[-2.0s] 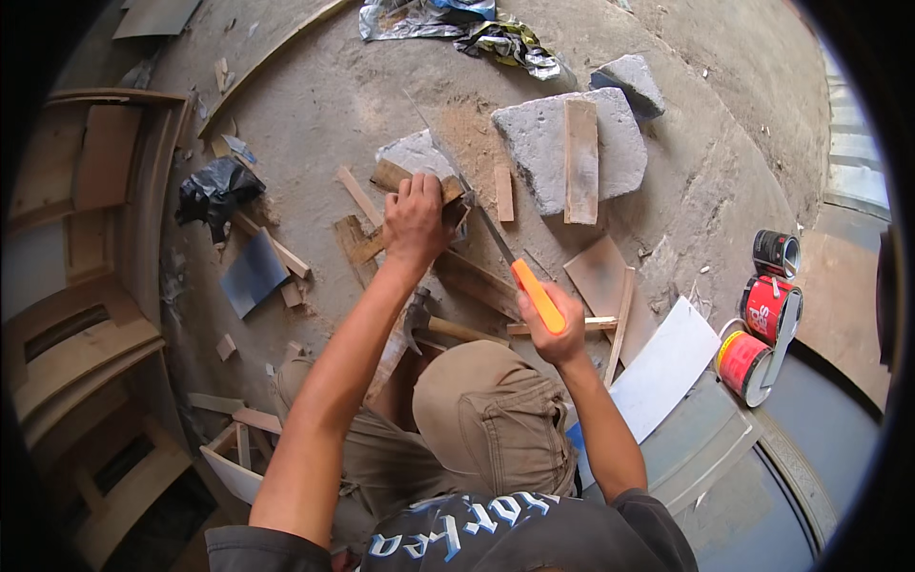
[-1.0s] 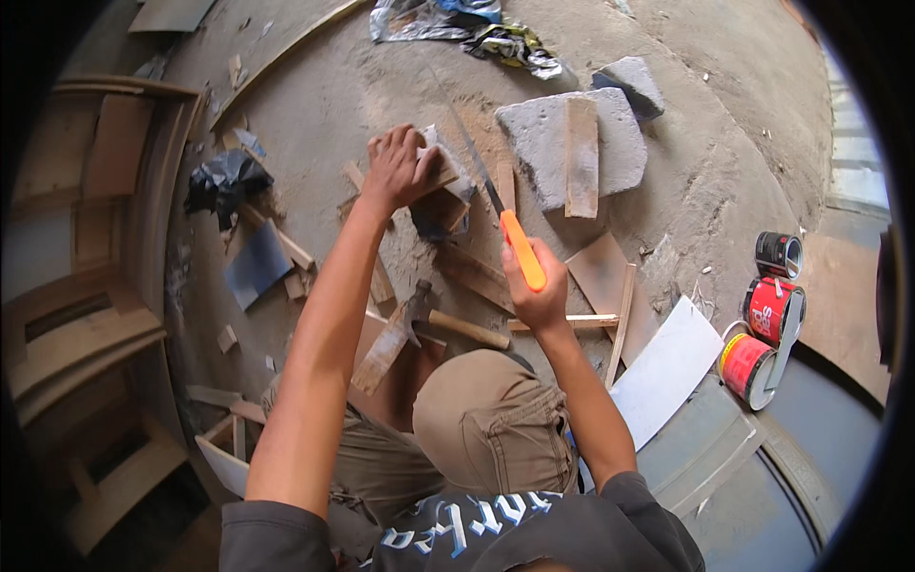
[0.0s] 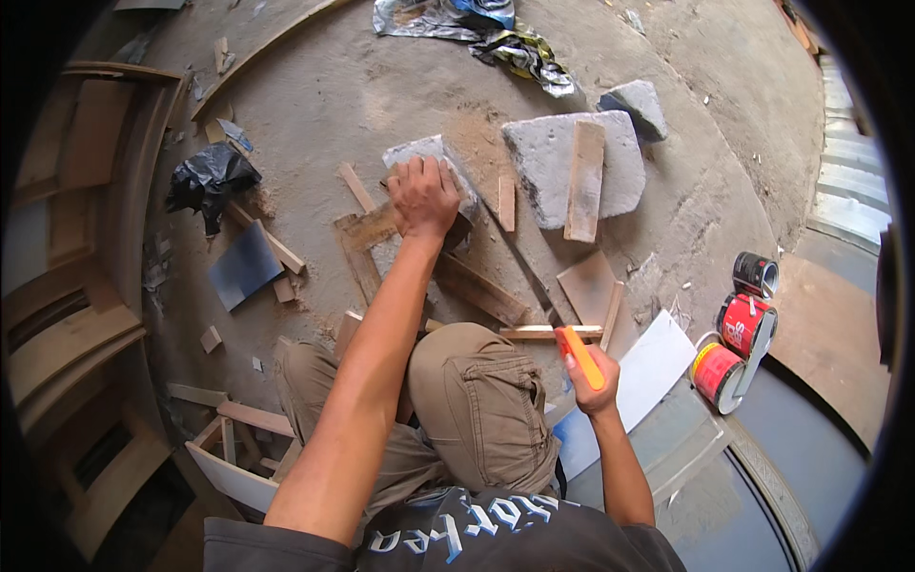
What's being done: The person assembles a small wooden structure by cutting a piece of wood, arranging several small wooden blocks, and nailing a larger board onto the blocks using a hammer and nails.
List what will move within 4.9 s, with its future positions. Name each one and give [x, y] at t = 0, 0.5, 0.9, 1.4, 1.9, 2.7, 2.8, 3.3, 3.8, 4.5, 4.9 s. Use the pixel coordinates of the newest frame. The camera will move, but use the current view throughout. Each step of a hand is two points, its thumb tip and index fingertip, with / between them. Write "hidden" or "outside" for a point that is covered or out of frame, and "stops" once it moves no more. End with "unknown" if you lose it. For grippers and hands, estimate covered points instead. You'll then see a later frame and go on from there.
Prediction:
hand saw with orange handle: [543, 300] [483, 215] [576, 261] [513, 210] stops
short wooden block with pale sawn end: [396, 217] [392, 215] [396, 213] [400, 200] [344, 388] [338, 378] [332, 384] [327, 390] [348, 392] [346, 398] [360, 384]
short wooden block with dark-stained edge: [380, 359] [380, 359] [380, 359] [380, 359] [380, 359] [376, 358] [366, 352] [374, 292] [344, 405] [336, 416] [336, 405]
left hand: [443, 161]/[435, 167] [441, 161]/[433, 167] [474, 169]/[446, 161] [392, 183]/[412, 157] [324, 345]/[337, 296] [309, 332]/[306, 321] [297, 342]/[298, 330] [272, 353]/[293, 346] [281, 364]/[310, 347] [286, 399]/[291, 365] [291, 379]/[323, 325]
right hand: [566, 353]/[568, 345] [503, 276]/[505, 272] [565, 296]/[574, 284] [516, 280]/[519, 261] [354, 361]/[346, 353] [402, 333]/[373, 319] [392, 329]/[375, 312] [394, 249]/[382, 266] [356, 408]/[353, 358] [381, 413]/[351, 362] [377, 409]/[359, 370]

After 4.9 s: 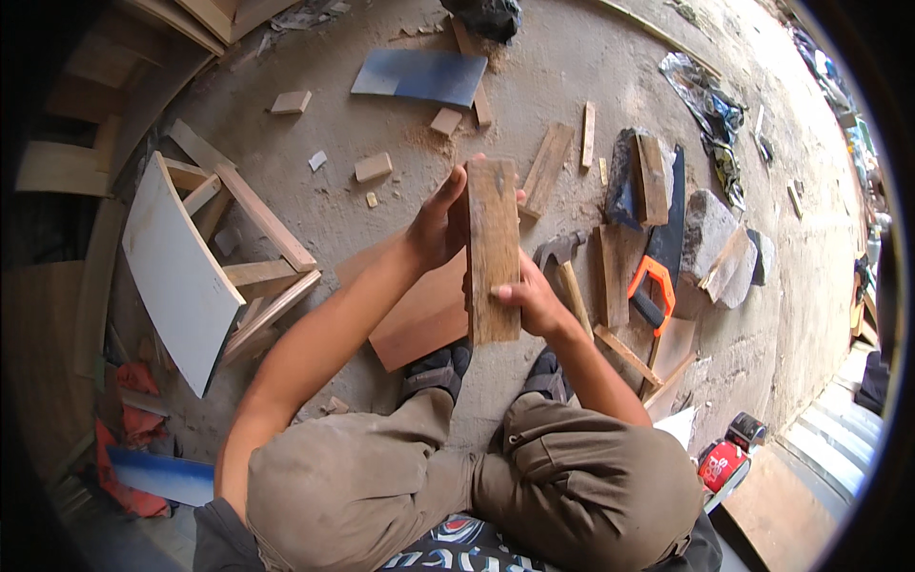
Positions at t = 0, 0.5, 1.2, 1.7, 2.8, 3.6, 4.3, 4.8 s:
short wooden block with pale sawn end: [493, 250] [442, 240] [446, 220] [466, 219] [448, 243] [451, 234] [476, 216] [446, 178]
short wooden block with dark-stained edge: [485, 233] [465, 231] [474, 214] [493, 215] [472, 238] [478, 235] [504, 227] [531, 219]
left hand: [453, 163]/[503, 169] [456, 160]/[451, 177] [472, 147]/[459, 148] [517, 175]/[480, 147] [471, 165]/[470, 190] [487, 165]/[477, 178] [527, 228]/[493, 154] [487, 225]/[474, 144]
right hand: [495, 289]/[479, 244] [477, 255]/[479, 221] [472, 282]/[492, 222] [467, 288]/[486, 224] [456, 286]/[465, 257] [458, 291]/[475, 248] [472, 291]/[507, 231] [532, 282]/[550, 222]

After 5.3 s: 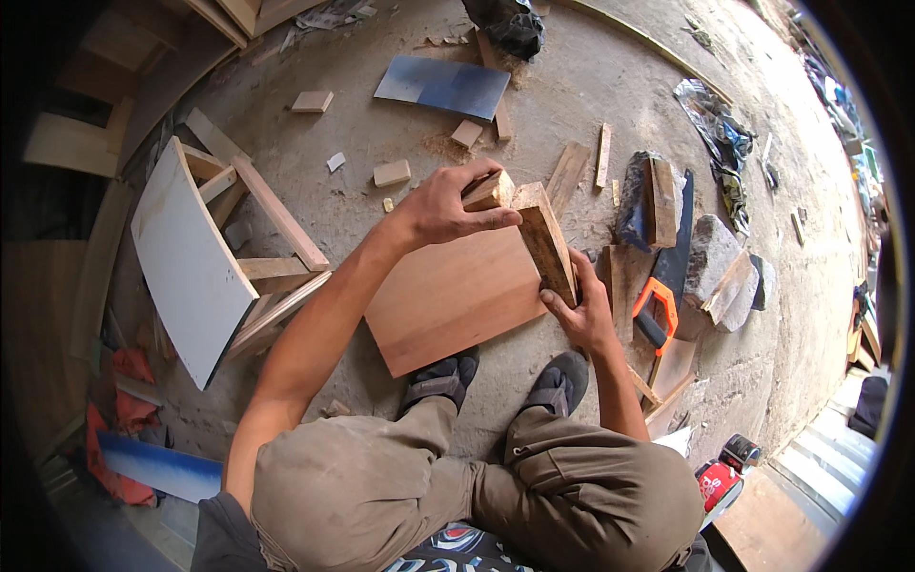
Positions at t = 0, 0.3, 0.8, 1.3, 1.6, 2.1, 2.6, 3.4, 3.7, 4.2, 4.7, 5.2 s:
short wooden block with pale sawn end: [475, 197] [452, 214] [432, 252] [435, 269] [446, 267] [446, 261] [454, 221] [470, 223] [478, 227] [479, 219] [477, 225] [459, 237]
short wooden block with dark-stained edge: [546, 245] [529, 253] [528, 222] [536, 228] [540, 228] [539, 225] [539, 212] [561, 229] [569, 232] [567, 229] [564, 236] [559, 214]
left hand: [521, 227]/[500, 184] [507, 223]/[494, 186] [488, 183]/[472, 205] [472, 189]/[477, 220] [483, 198]/[483, 215] [485, 201]/[478, 210] [490, 232]/[482, 181] [506, 263]/[510, 188] [514, 270]/[524, 191] [512, 264]/[519, 184] [509, 268]/[519, 196] [490, 220]/[484, 190]
right hand: [538, 294]/[561, 247] [539, 302]/[555, 259] [547, 243]/[556, 251] [565, 180]/[559, 230] [577, 175]/[562, 228] [550, 234]/[546, 215] [564, 246]/[565, 195] [593, 266]/[600, 201] [595, 273]/[604, 204] [598, 269]/[606, 204] [595, 273]/[603, 211] [598, 246]/[618, 180]

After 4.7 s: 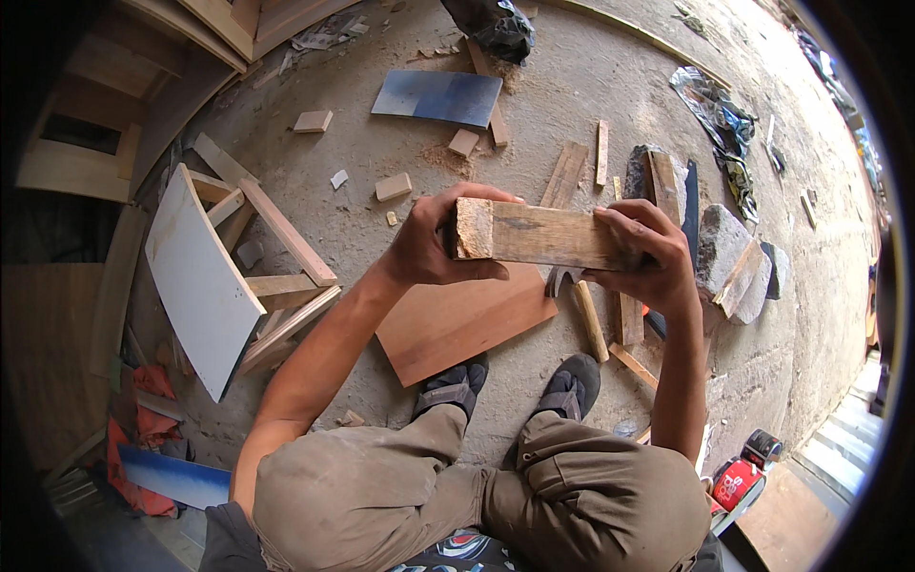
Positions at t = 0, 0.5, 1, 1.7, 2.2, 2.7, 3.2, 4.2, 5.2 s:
short wooden block with pale sawn end: [470, 232] [457, 244] [469, 281] [457, 276] [414, 247] [401, 233] [423, 211] [416, 180] [409, 184]
short wooden block with dark-stained edge: [560, 237] [554, 216] [556, 198] [548, 209] [484, 184] [474, 173] [508, 180] [478, 175] [471, 182]
short brown wooden block: [563, 180] [563, 180] [563, 180] [563, 180] [562, 187] [570, 216] [573, 195] [592, 182] [587, 171]
left hand: [505, 273]/[511, 200] [485, 226]/[480, 197] [482, 198]/[492, 207] [479, 201]/[482, 209] [426, 192]/[421, 194] [402, 187]/[410, 179] [443, 202]/[436, 163] [442, 195]/[430, 159] [431, 201]/[424, 170]
right hand: [596, 273]/[598, 209] [596, 245]/[612, 175] [593, 193]/[607, 181] [583, 212]/[601, 199] [536, 190]/[591, 168] [568, 245]/[565, 191] [568, 213]/[563, 181] [567, 200]/[573, 196] [494, 195]/[478, 162]

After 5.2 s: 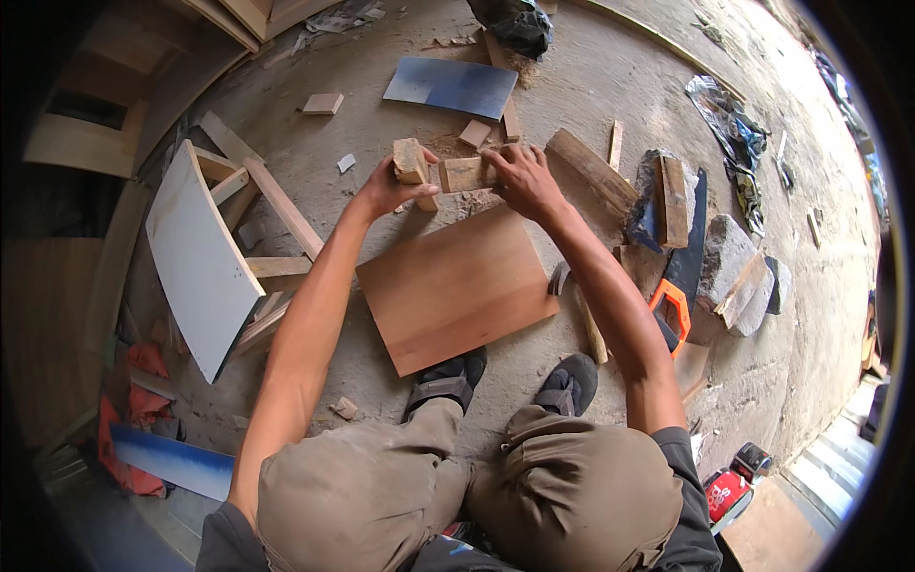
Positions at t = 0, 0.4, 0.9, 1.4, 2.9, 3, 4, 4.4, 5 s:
short wooden block with pale sawn end: [415, 172] [429, 169] [472, 160] [477, 169] [460, 163] [457, 165] [457, 207] [449, 210] [450, 228]
short wooden block with dark-stained edge: [478, 173] [539, 184] [547, 192] [547, 192] [547, 192] [547, 192] [515, 196] [553, 184] [463, 210]
short brown wooden block: [590, 169] [590, 169] [594, 164] [545, 182] [545, 182] [545, 182] [566, 186] [575, 188] [494, 217]
short dark wooden block: [639, 299] [639, 299] [639, 299] [639, 299] [577, 158] [573, 154] [542, 174] [592, 179] [510, 208]
left hand: [436, 191]/[430, 159] [447, 185]/[429, 145] [475, 192]/[450, 140] [465, 191]/[458, 147] [473, 187]/[450, 149] [473, 191]/[451, 152] [459, 168]/[465, 174] [451, 167]/[464, 172] [478, 192]/[484, 178]
right hand: [499, 188]/[485, 154] [547, 205]/[551, 170] [590, 184]/[597, 159] [587, 236]/[603, 214] [579, 182]/[586, 151] [582, 181]/[587, 152] [546, 196]/[567, 170] [568, 192]/[580, 168] [501, 213]/[520, 173]

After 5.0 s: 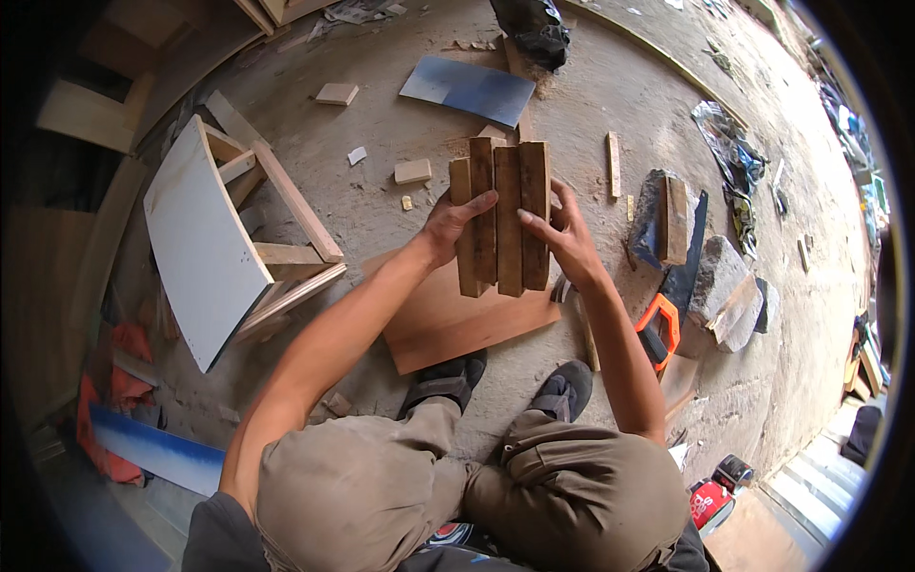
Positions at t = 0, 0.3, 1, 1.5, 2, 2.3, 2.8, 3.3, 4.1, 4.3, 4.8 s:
short wooden block with pale sawn end: [466, 229] [478, 210] [486, 230] [486, 237] [489, 236] [486, 238] [489, 240] [486, 230] [485, 245] [482, 252] [483, 256]
short wooden block with dark-stained edge: [483, 212] [505, 205] [515, 223] [509, 241] [514, 242] [511, 244] [513, 244] [513, 236] [511, 251] [507, 257] [507, 260]
short brown wooden block: [508, 222] [527, 222] [535, 231] [528, 249] [535, 245] [532, 249] [533, 249] [535, 243] [531, 257] stops
short dark wooden block: [535, 214] [556, 226] [563, 237] [554, 256] [563, 249] [558, 254] [561, 254] [567, 245] [559, 259] [554, 264] [553, 265]
left hand: [498, 196]/[502, 183] [510, 224]/[512, 186] [531, 185]/[522, 191] [511, 174]/[509, 189] [528, 202]/[520, 194] [525, 203]/[518, 200] [523, 220]/[520, 202] [518, 241]/[520, 195] [524, 225]/[523, 200] [525, 232]/[522, 207] [521, 230]/[520, 214]
right hand: [520, 219]/[538, 181] [528, 247]/[553, 190] [535, 225]/[546, 196] [524, 243]/[531, 218] [531, 242]/[544, 204] [528, 247]/[541, 208] [524, 258]/[542, 212] [529, 264]/[547, 217] [527, 251]/[534, 218] [527, 248]/[530, 223] [524, 254]/[529, 225]

